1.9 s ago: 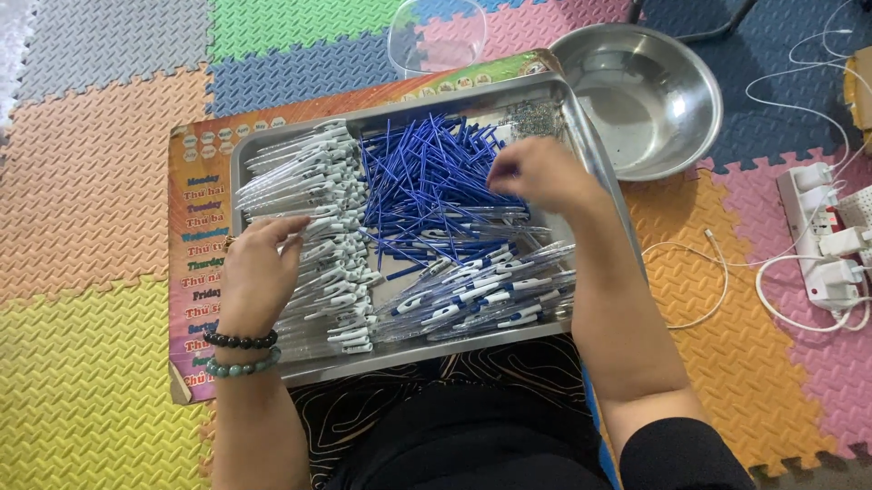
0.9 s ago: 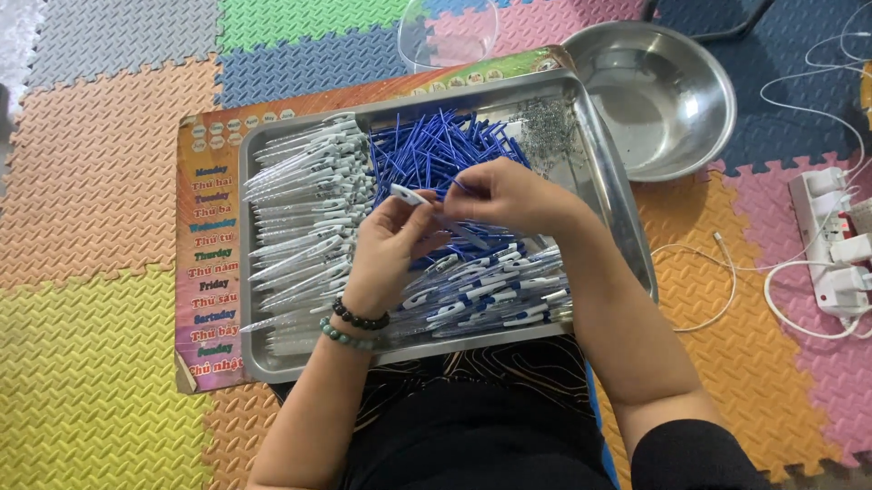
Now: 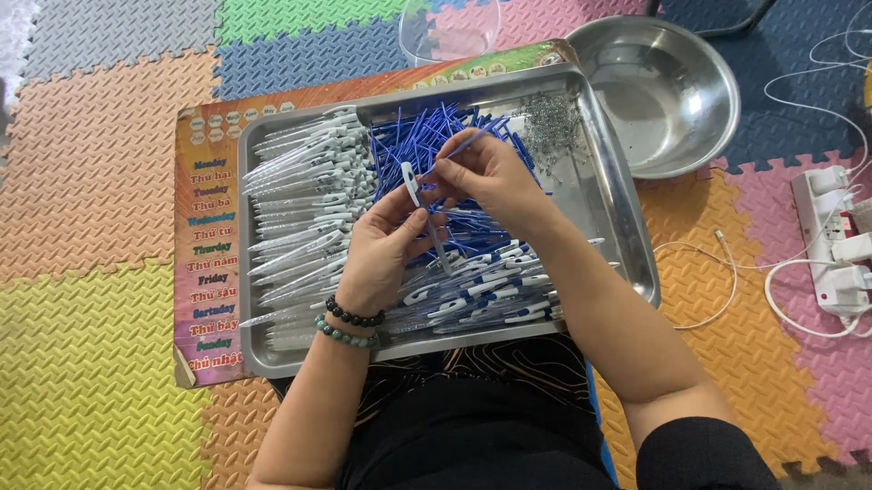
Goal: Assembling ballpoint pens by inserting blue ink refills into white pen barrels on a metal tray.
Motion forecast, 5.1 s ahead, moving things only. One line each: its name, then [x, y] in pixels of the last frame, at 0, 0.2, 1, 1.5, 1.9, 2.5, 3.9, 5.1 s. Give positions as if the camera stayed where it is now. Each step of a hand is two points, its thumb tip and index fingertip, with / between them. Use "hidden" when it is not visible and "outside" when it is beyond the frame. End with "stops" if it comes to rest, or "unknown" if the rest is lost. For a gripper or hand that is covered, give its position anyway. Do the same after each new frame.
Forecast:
clear pen with white clip: [424, 212] [423, 213] [423, 212] [426, 212] [441, 227] [445, 239] [388, 231] [374, 243]
thin blue ink refill: [456, 150] [473, 158] [471, 188] [465, 197] [492, 157] [496, 154] [483, 167] [509, 141]
left hand: [423, 211]/[418, 179] [423, 210]/[418, 178] [422, 211]/[415, 178] [425, 213]/[414, 182] [442, 226]/[438, 194] [446, 236]/[446, 201] [392, 203]/[408, 193] [383, 203]/[394, 188]
right hand: [435, 163]/[439, 157] [427, 179]/[438, 171] [429, 202]/[443, 193] [431, 205]/[445, 200] [440, 166]/[448, 177] [452, 162]/[447, 170] [451, 156]/[443, 167] [477, 130]/[465, 148]

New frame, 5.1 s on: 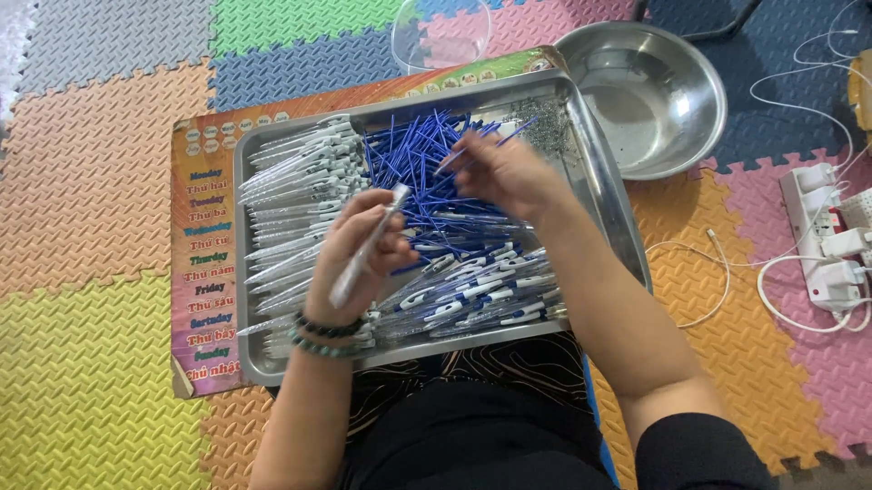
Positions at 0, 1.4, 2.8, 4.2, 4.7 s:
clear pen with white clip: [369, 245] [288, 220] stops
clear pen with white clip: hidden [440, 260] [420, 222] [412, 214] [412, 214]
thin blue ink refill: [501, 142] [491, 195] [495, 156] [457, 166] [454, 167]
left hand: [377, 205]/[388, 190] [433, 265]/[435, 259] [414, 206]/[408, 184] [403, 206]/[402, 178] [406, 205]/[400, 177]
right hand: [470, 131]/[458, 150] [467, 184]/[477, 185] [447, 170]/[455, 160] [416, 194]/[423, 179] [415, 194]/[426, 182]

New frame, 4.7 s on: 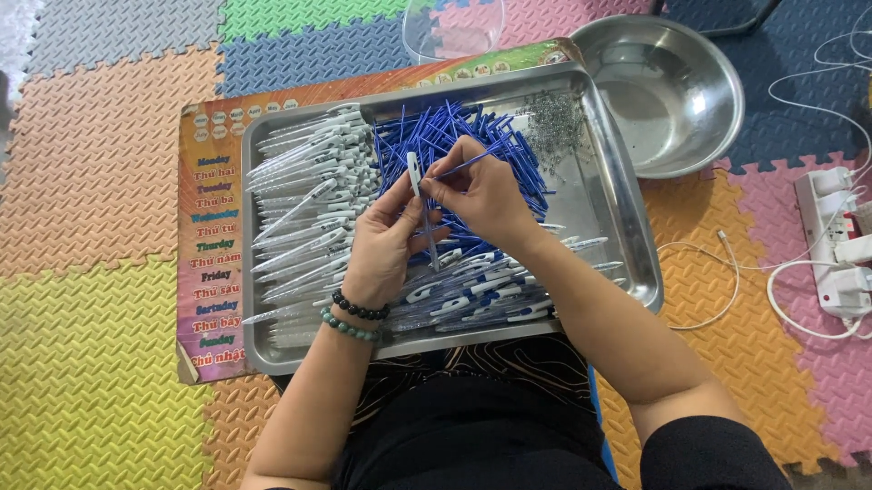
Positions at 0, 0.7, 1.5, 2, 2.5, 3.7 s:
clear pen with white clip: [424, 208] [442, 217] [439, 227] [417, 224] [392, 227] [301, 209]
thin blue ink refill: [467, 162] [501, 146] [518, 139] [469, 185] [501, 159] [560, 130]
left hand: [417, 199]/[412, 171] [439, 208]/[440, 183] [435, 214]/[430, 173] [413, 201]/[422, 186] [395, 198]/[410, 188] [315, 230]/[321, 202]
right hand: [427, 188]/[438, 177] [448, 157]/[449, 165] [469, 141]/[474, 157] [448, 159]/[430, 184] [480, 135]/[462, 153] [521, 133]/[518, 119]

